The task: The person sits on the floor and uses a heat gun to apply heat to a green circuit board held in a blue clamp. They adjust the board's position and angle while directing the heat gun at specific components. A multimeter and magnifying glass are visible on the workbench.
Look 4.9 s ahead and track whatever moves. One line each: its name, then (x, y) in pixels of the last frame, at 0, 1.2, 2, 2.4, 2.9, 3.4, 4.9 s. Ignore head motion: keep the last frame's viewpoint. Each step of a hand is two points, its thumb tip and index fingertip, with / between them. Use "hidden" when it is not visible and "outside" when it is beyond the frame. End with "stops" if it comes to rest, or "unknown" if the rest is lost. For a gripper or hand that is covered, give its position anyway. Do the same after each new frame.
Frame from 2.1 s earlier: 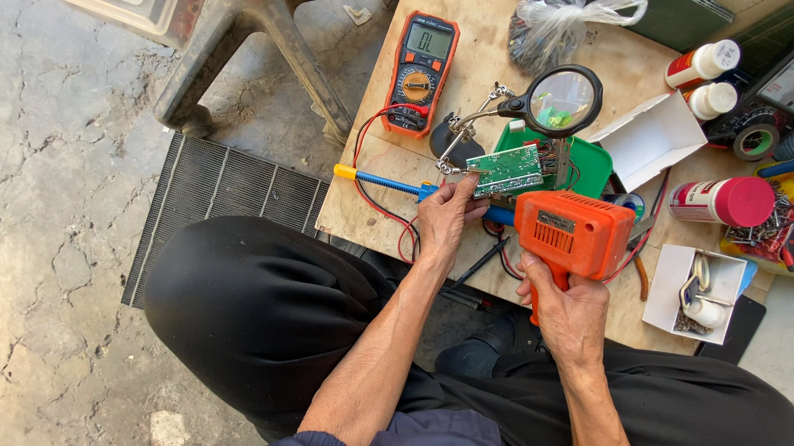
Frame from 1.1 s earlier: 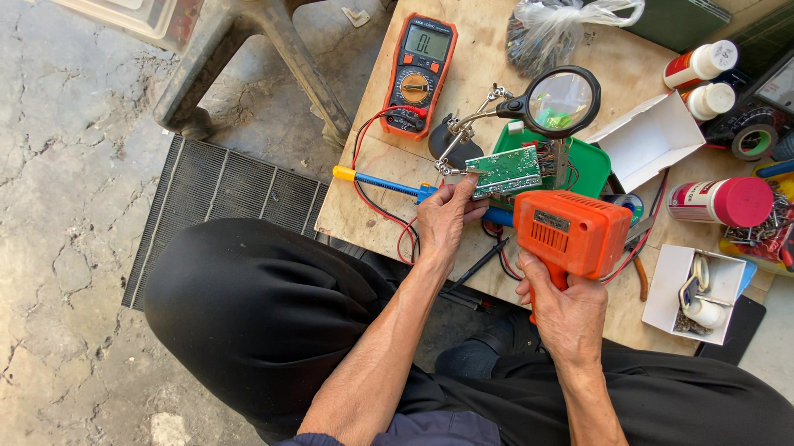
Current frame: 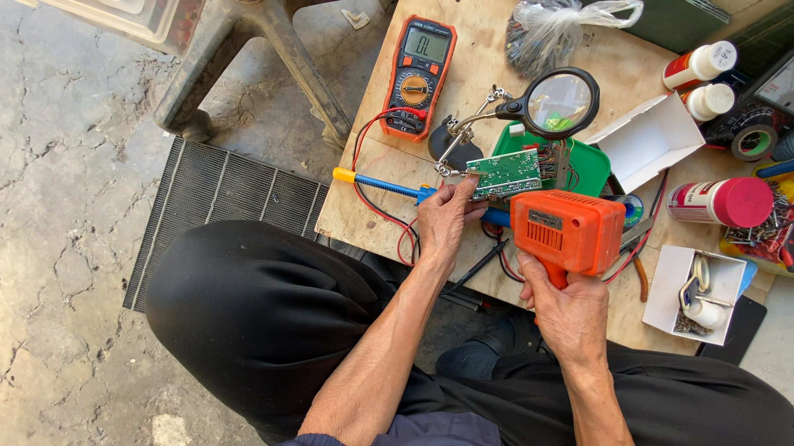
orange soldering gun: (564, 234) (578, 243) (577, 242) (575, 240) (577, 242) (586, 247) (614, 263)
green circuit board: (505, 173) (515, 181) (514, 181) (513, 181) (514, 181) (512, 177) (521, 182)
left hand: (477, 175)/(478, 189) (485, 180)/(471, 213) (484, 180)/(484, 205) (484, 181)/(481, 209) (483, 181)/(473, 212) (481, 182)/(485, 200) (487, 207)/(494, 203)
right hand: (526, 251)/(525, 266) (538, 265)/(536, 268) (536, 262)/(535, 262) (534, 262)/(535, 256) (534, 263)/(534, 263) (541, 265)/(540, 266) (568, 275)/(562, 272)

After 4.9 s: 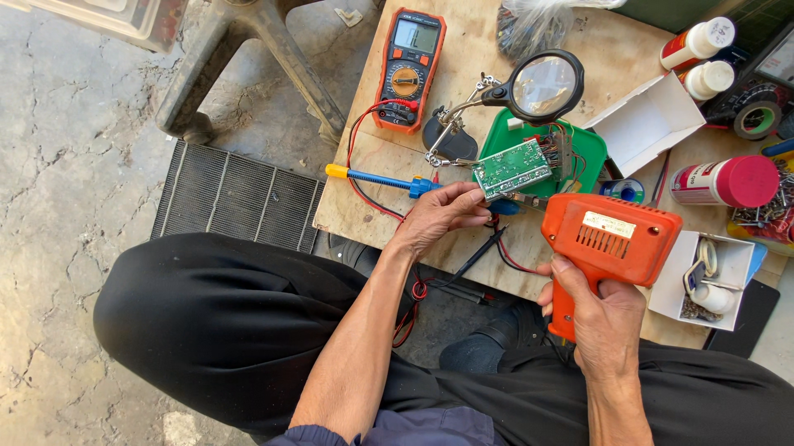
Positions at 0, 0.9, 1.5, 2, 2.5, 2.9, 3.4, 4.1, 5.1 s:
orange soldering gun: (605, 244) (592, 243) (597, 242) (592, 240) (582, 231) (577, 227) (575, 226) (587, 229) (570, 221)
left hand: (479, 195)/(487, 191) (483, 194)/(488, 197) (484, 195)/(489, 195) (484, 194)/(488, 194) (482, 178)/(486, 181) (486, 172)/(485, 181) (486, 170)/(485, 181) (479, 164)/(482, 178) (481, 165)/(484, 181)
right hand: (559, 258)/(554, 256) (548, 259)/(543, 265) (550, 259)/(550, 259) (547, 258)/(545, 261) (535, 249)/(539, 255) (531, 247)/(534, 252) (531, 245)/(536, 252) (543, 248)/(542, 254) (529, 244)/(537, 236)

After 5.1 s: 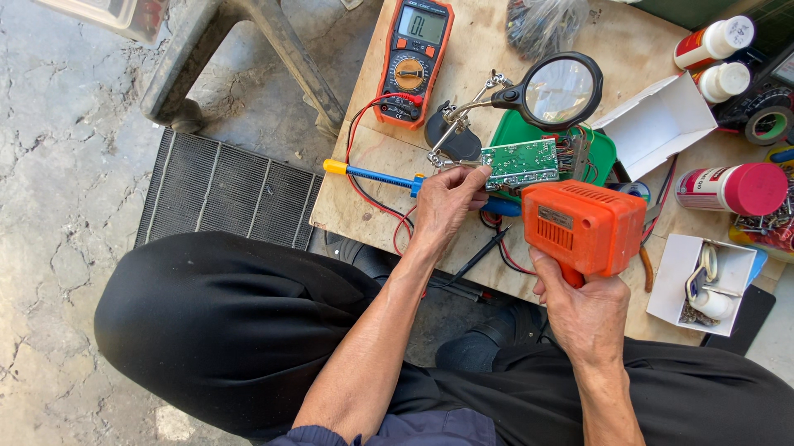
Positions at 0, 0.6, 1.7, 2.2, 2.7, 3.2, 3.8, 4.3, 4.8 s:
orange soldering gun: (579, 230) (579, 233) (584, 228) (583, 230) (607, 245) (591, 240) (582, 234) stops
left hand: (488, 167)/(490, 183) (492, 167)/(492, 184) (489, 165)/(489, 178) (490, 165)/(490, 178) (482, 162)/(488, 178) (480, 196)/(491, 175) (485, 196)/(489, 179) stops
right hand: (537, 253)/(544, 244) (538, 259)/(543, 261) (538, 248)/(540, 243) (538, 249)/(540, 244) (558, 261)/(558, 262) (544, 258)/(546, 252) (537, 253)/(538, 254) stops

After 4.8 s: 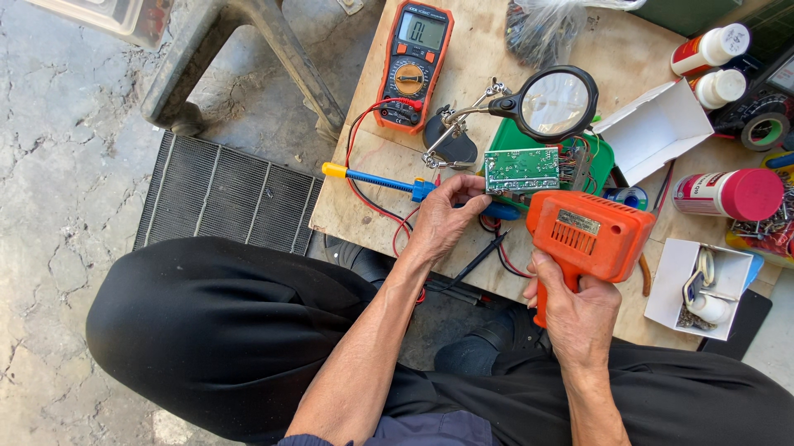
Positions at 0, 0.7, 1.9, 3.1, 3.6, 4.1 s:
orange soldering gun: (586, 238) (587, 240) (642, 279) (647, 243) (649, 242) (666, 334)
green circuit board: (522, 170) (522, 171) (551, 184) (547, 195) stops
left hand: (486, 199)/(487, 186) (491, 168)/(484, 174) (518, 220)/(521, 208) (548, 235)/(544, 229) (546, 232)/(546, 224) (545, 227)/(550, 223)
right hand: (541, 253)/(539, 254) (536, 250)/(533, 265) (590, 284)/(580, 282) (599, 234)/(603, 220) (600, 237)/(603, 223) (609, 324)/(607, 318)

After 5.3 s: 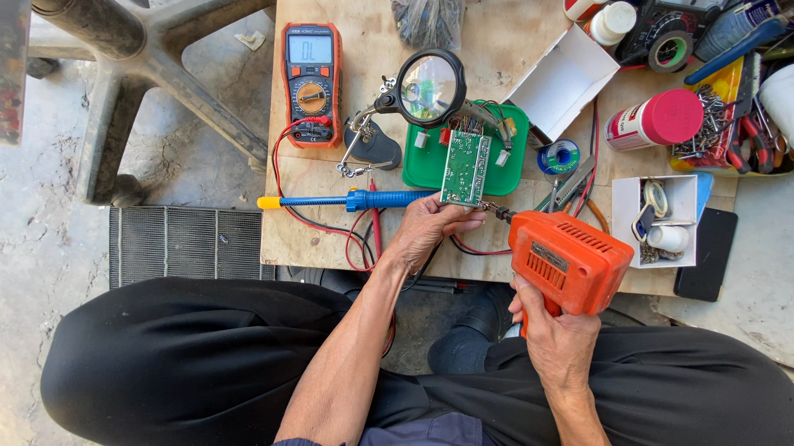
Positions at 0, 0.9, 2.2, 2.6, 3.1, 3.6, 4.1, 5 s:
orange soldering gun: (567, 263) (571, 265) (567, 262) (573, 261) (568, 262) (567, 263) (603, 259) (569, 256)
right hand: (520, 277)/(519, 287) (526, 278)/(520, 282) (521, 278)/(522, 286) (526, 275)/(523, 282) (523, 277)/(521, 288) (522, 278)/(520, 288) (549, 265)/(542, 271) (524, 270)/(518, 278)

